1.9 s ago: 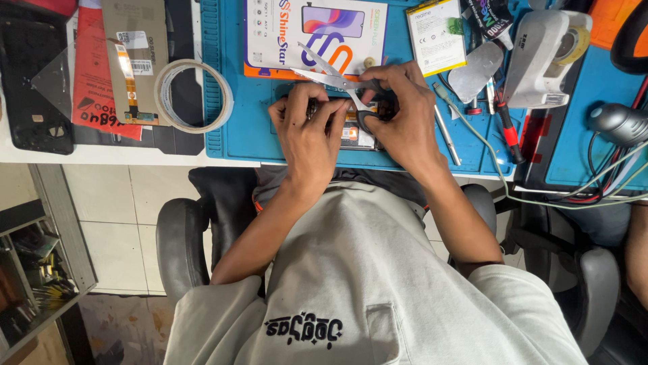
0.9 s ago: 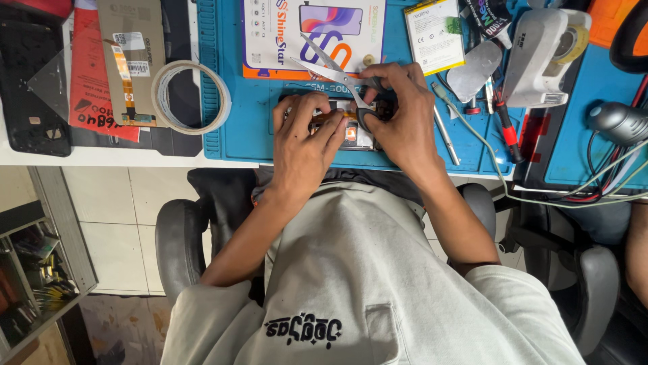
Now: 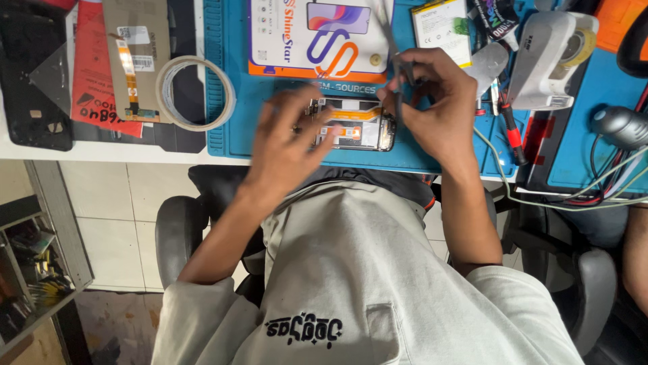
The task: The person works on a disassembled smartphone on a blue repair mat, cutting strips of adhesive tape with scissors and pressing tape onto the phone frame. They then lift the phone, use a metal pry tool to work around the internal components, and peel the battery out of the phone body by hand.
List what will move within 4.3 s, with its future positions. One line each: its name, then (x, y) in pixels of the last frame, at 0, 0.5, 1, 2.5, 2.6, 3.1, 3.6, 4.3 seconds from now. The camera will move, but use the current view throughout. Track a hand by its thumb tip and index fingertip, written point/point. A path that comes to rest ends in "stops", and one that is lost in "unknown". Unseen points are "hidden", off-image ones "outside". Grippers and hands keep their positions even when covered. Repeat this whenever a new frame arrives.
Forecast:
black-handled scissors: (394, 59) (404, 65) (360, 76) (254, 167) (255, 164) (258, 156) (259, 153) (287, 143)
white adhesive tape roll: (195, 93) (196, 81) (194, 104) (210, 124) (217, 125) (225, 124) (229, 121) (252, 115)
left hand: (329, 125)/(323, 108) (236, 103)/(221, 53) (209, 125)/(171, 68) (195, 142)/(180, 131) (199, 137)/(187, 129) (203, 136)/(193, 133) (211, 133)/(195, 128) (230, 113)/(221, 113)
right hand: (382, 93)/(401, 59) (393, 99)/(411, 65) (374, 105)/(368, 66) (243, 169)/(239, 146) (243, 168)/(243, 143) (244, 168)/(250, 141) (245, 167)/(250, 138) (292, 154)/(278, 119)

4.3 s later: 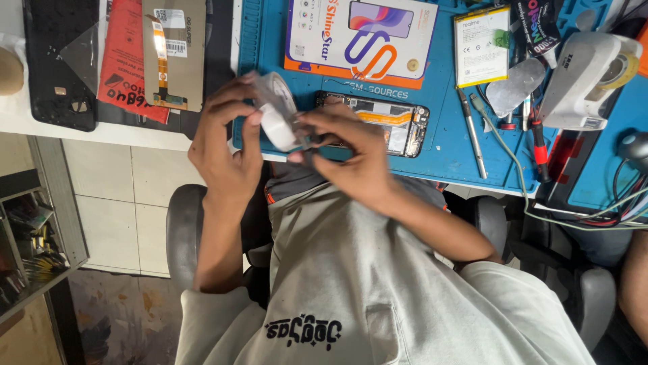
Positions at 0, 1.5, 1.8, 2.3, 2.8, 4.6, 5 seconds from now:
black-handled scissors: (307, 140) (370, 109) (371, 108) (371, 104) (371, 107) (483, 171) (527, 167)
white adhesive tape roll: (276, 109) (290, 111) (291, 112) (296, 113) (296, 113) hidden hidden
left hand: (255, 105)/(247, 105) (279, 82)/(281, 83) (280, 81)/(284, 82) (284, 81)/(288, 84) (286, 84)/(289, 84) outside (574, 52)/(587, 15)
right hand: (310, 151)/(301, 115) (412, 131)/(383, 99) (413, 130)/(386, 97) (416, 129)/(389, 93) (413, 132)/(386, 96) (453, 182)/(491, 169) (481, 173)/(517, 158)

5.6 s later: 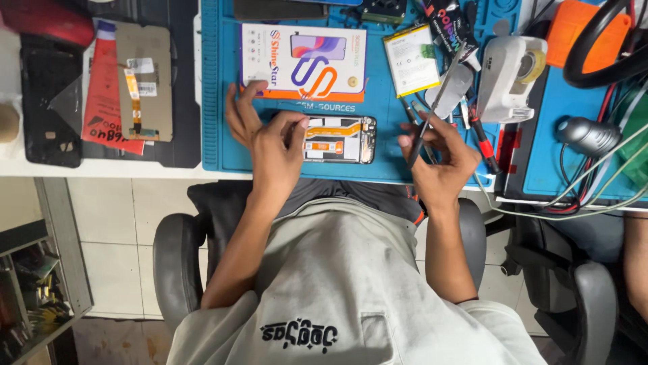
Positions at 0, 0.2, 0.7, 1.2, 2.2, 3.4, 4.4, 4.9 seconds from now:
disassembled smartphone: (324, 139) (324, 139) (324, 139) (324, 139) (324, 139) (316, 140) (307, 109) (400, 148)
silver metal pry tool: (413, 120) (413, 120) (413, 120) (413, 120) (413, 120) (413, 120) (426, 102) (432, 94)
left hand: (304, 126)/(303, 126) (306, 126)/(302, 130) (310, 130)/(303, 134) (310, 129)/(281, 115) (338, 168)/(330, 137) (298, 171)/(281, 104) (312, 151)/(309, 101) (379, 183)/(407, 146)
right hand: (401, 137)/(424, 113) (408, 136)/(430, 112) (407, 141)/(430, 114) (428, 148)/(467, 129) (423, 148)/(431, 125) (338, 168)/(371, 106) (417, 119)/(421, 113) (437, 91)/(440, 88)

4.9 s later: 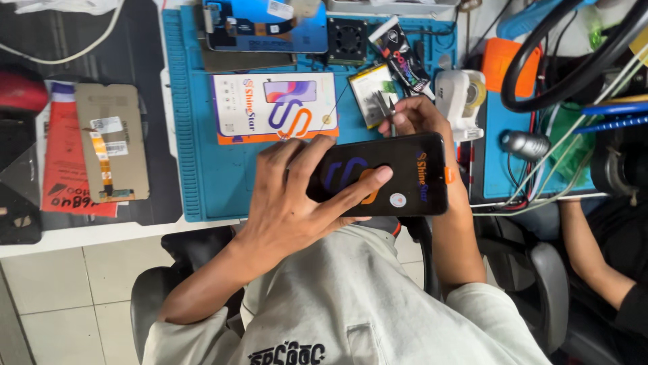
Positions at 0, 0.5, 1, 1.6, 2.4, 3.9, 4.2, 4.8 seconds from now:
disassembled smartphone: (377, 175) (375, 193) (360, 221) (371, 201) (350, 229) (315, 146) (270, 102) (306, 124)
silver metal pry tool: (392, 120) (465, 131) (483, 266) (502, 232) (515, 224) (540, 137) (408, 164) (476, 197)
white tape backing strip: hidden hidden hidden hidden hidden hidden (282, 163) (304, 197)
left hand: (360, 208)/(386, 176) (362, 208)/(381, 198) (365, 231)/(368, 232) (363, 214)/(291, 215) (320, 206)/(310, 290) (313, 202)/(242, 130) (232, 138)/(298, 100) (323, 186)/(296, 120)
right hand: (395, 115)/(396, 112) (462, 132)/(443, 135) (427, 247)/(454, 230) (457, 206)/(480, 196) (451, 223)/(470, 204) (475, 127)/(491, 84) (397, 177)/(416, 126) (418, 206)/(403, 185)

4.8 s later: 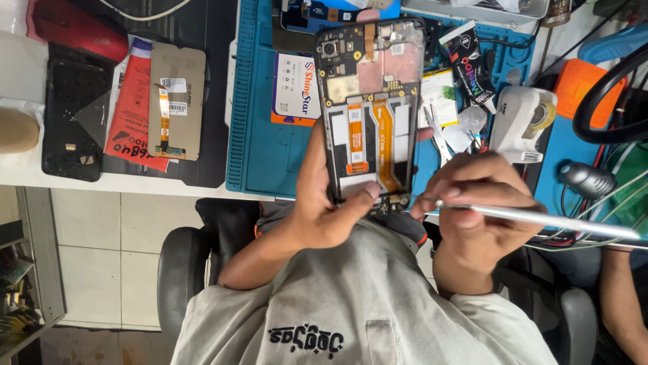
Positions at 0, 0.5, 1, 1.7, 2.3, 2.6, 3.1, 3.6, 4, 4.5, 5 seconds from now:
disassembled smartphone: (371, 114) (377, 126) (375, 125) (374, 130) stops
silver metal pry tool: (537, 218) (488, 242) (501, 236) stops
white tape backing strip: (356, 185) (357, 198) (365, 198) stops
left hand: (373, 179)/(361, 109) (382, 193)/(350, 133) (383, 191)/(356, 120) (382, 191)/(354, 119) (383, 189)/(351, 113) (384, 189)/(350, 113) (386, 191)/(356, 115) (386, 192)/(356, 117) (384, 192)/(353, 112) (384, 193)/(355, 118) (383, 191)/(356, 119)
right hand: (470, 216)/(456, 193) (419, 211)/(444, 204) (425, 207)/(444, 196) (414, 206)/(433, 195) stops

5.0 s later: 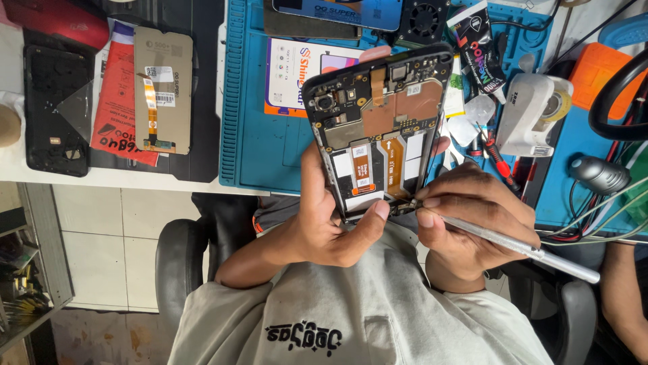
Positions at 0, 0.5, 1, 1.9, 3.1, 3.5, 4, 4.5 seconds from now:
disassembled smartphone: (377, 130) (377, 131) (376, 132) (328, 128) (390, 136) (403, 153) (405, 155) (399, 154)
silver metal pry tool: (506, 241) (502, 242) (499, 247) (383, 253) (473, 217) (465, 233) (465, 235) (460, 235)
white tape backing strip: (362, 202) (362, 202) (355, 203) (334, 213) hidden (419, 83) stops
left hand: (384, 191)/(355, 116) (384, 193)/(351, 113) (383, 190)/(348, 112) (274, 190)/(310, 112) (342, 170)/(368, 124) (351, 192)/(377, 140) stops
right hand: (420, 207)/(438, 197) (416, 213)/(434, 197) (410, 224)/(429, 209) (345, 226)/(356, 229) (415, 188)/(431, 171) (407, 197)/(424, 182) (405, 203)/(424, 187) (399, 196)/(417, 184)

